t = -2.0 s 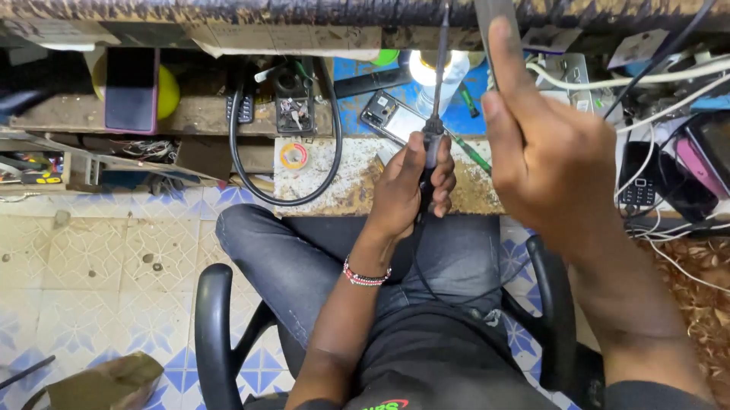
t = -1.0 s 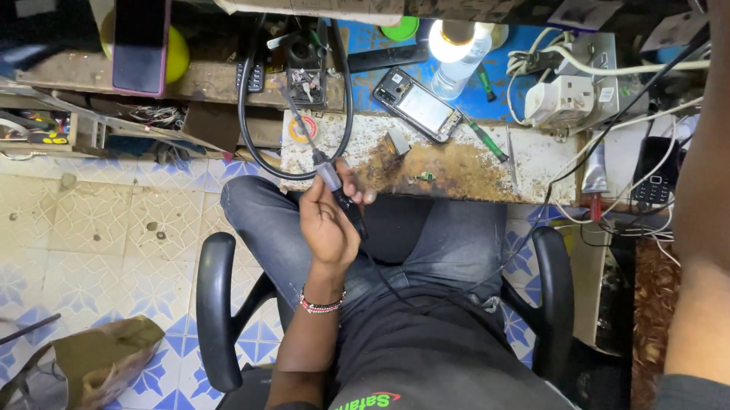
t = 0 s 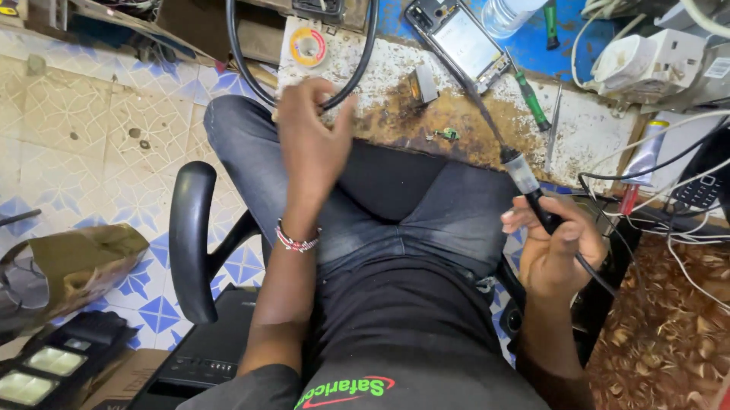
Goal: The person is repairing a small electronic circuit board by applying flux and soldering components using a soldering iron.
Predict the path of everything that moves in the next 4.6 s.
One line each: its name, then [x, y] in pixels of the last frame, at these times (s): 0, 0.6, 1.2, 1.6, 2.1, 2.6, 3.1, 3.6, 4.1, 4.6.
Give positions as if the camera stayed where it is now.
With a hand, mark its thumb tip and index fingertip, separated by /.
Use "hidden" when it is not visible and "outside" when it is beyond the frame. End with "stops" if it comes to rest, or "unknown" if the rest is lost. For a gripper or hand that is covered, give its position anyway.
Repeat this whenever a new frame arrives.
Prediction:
soldering iron: [518, 169] [513, 174] [435, 148] [466, 180] [509, 169] [511, 195] [506, 162] [506, 154] [507, 158] [505, 152]
solder wire spool with orange label: [307, 47] [304, 68] [308, 153] [382, 177] [388, 168] [372, 153] [365, 159] [360, 162] [364, 163] [362, 157]
left hand: [352, 99]/[333, 93] [331, 69]/[318, 58] [333, 153]/[319, 142] [412, 192]/[407, 200] [417, 167]/[413, 161] [391, 143]/[388, 138] [391, 145]/[381, 147] [388, 139]/[379, 146] [388, 145]/[386, 142] [384, 132]/[380, 141]
right hand: [572, 228]/[546, 205] [489, 207]/[493, 190] [408, 171]/[415, 166] [430, 203]/[442, 210] [477, 195]/[475, 188] [503, 231]/[506, 205] [472, 179]/[478, 165] [494, 165]/[489, 170] [484, 168]/[486, 165] [488, 162]/[487, 170]

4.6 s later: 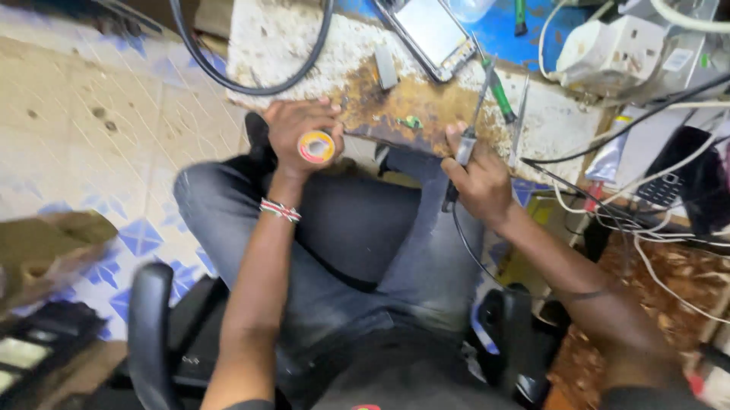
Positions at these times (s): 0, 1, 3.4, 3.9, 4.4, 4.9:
soldering iron: [467, 146] [463, 149] [512, 208] [501, 170] [506, 169] [507, 170]
solder wire spool with orange label: [316, 147] [317, 149] [359, 172] [351, 172] stops
left hand: [339, 121]/[335, 130] [341, 126]/[337, 132] [380, 133]/[375, 136] stops
right hand: [449, 156]/[449, 164] [438, 156]/[437, 154] [519, 212]/[521, 203] [519, 175]/[513, 163] [525, 171]/[516, 162] [525, 174]/[515, 162]

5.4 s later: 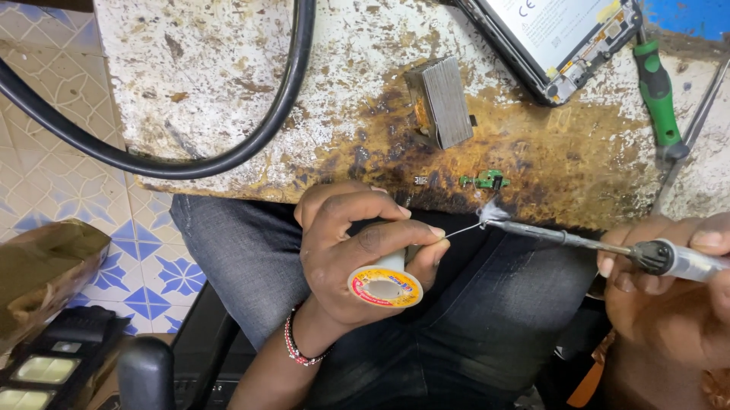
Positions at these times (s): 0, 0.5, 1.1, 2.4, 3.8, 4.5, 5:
soldering iron: [675, 260] [550, 277] [708, 295] [649, 369] [684, 267] [674, 261] [676, 263]
solder wire spool with orange label: [384, 286] [331, 227] [309, 144] stops
small green circuit board: [487, 180] [487, 180] [487, 180] [486, 202] [501, 195] stops
left hand: [443, 240]/[434, 232] [379, 184]/[352, 162] [483, 233]/[476, 194] [467, 210]/[469, 183] [493, 203]/[494, 172] stops
right hand: [721, 279]/[695, 249] [577, 303]/[568, 282] [683, 327]/[624, 300] [620, 392]/[678, 366] [720, 301]/[709, 291] [714, 283]/[703, 260] [717, 286]/[703, 257]

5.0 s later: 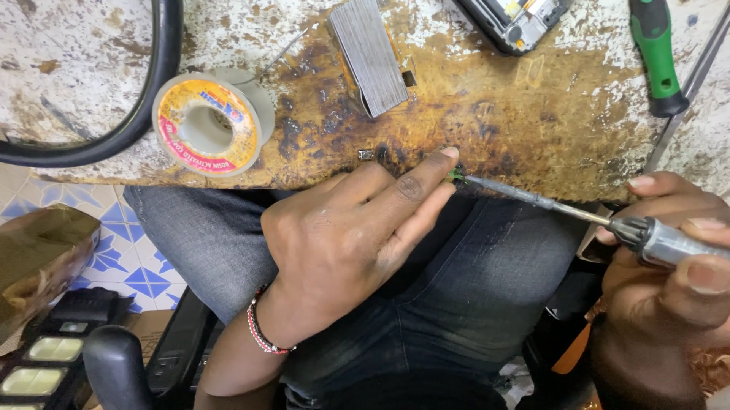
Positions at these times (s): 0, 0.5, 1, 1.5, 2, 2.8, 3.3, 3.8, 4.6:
soldering iron: [656, 241] [663, 241] [652, 239] [655, 241] [655, 241] [660, 252] [644, 258] [643, 259] [677, 258]
right hand: [698, 267]/[686, 234] [711, 266]/[694, 234] [696, 268]/[683, 240] [698, 267]/[685, 234] [707, 261]/[685, 228] [697, 286]/[681, 259] [686, 293]/[680, 263] [678, 295]/[683, 268] [707, 302]/[689, 271]

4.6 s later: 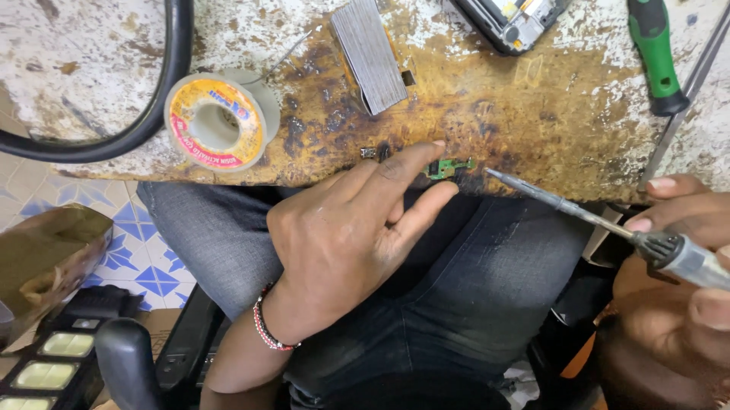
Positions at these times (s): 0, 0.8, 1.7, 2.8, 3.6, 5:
soldering iron: [679, 255] [694, 258] [649, 263] stops
small green circuit board: [449, 169] [451, 183] [427, 204] [426, 204] [427, 205] [420, 192]
left hand: [454, 185]/[437, 152] [440, 164]/[477, 240] [421, 220]/[427, 249] [425, 218]/[427, 246] [427, 218]/[428, 248] [417, 209]/[431, 224]
right hand: [709, 299]/[691, 268] [722, 305]/[688, 274] [669, 300]/[683, 269] [670, 302]/[678, 273] [674, 305]/[681, 272] [668, 308]/[688, 276]

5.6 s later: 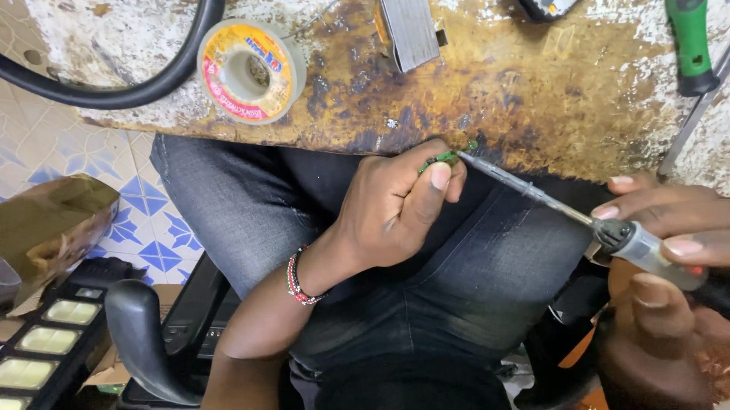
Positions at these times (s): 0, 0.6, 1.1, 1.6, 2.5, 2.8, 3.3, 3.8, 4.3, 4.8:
soldering iron: [633, 243] [638, 243] [636, 243] [685, 242] [624, 266] [607, 249] [609, 245] [709, 304] [618, 296] [613, 288]
small green circuit board: [446, 157] [446, 159] [447, 158] [457, 166] [509, 276] [523, 270] [524, 270] [449, 186] [443, 171] [444, 170]
left hand: [444, 170]/[451, 199] [443, 170]/[450, 198] [445, 170]/[452, 199] [455, 182]/[458, 220] [513, 282]/[479, 290] [508, 262]/[479, 290] [507, 255]/[483, 306] [422, 197]/[441, 225] [416, 180]/[432, 207] [417, 180]/[430, 208]
right hand: [650, 282]/[669, 256] [657, 279]/[675, 253] [659, 280]/[676, 252] [656, 280]/[646, 234] [546, 309]/[586, 295] [536, 296]/[579, 279] [542, 296]/[585, 285] [675, 295]/[649, 279] [668, 353]/[643, 315] [664, 339]/[637, 304]

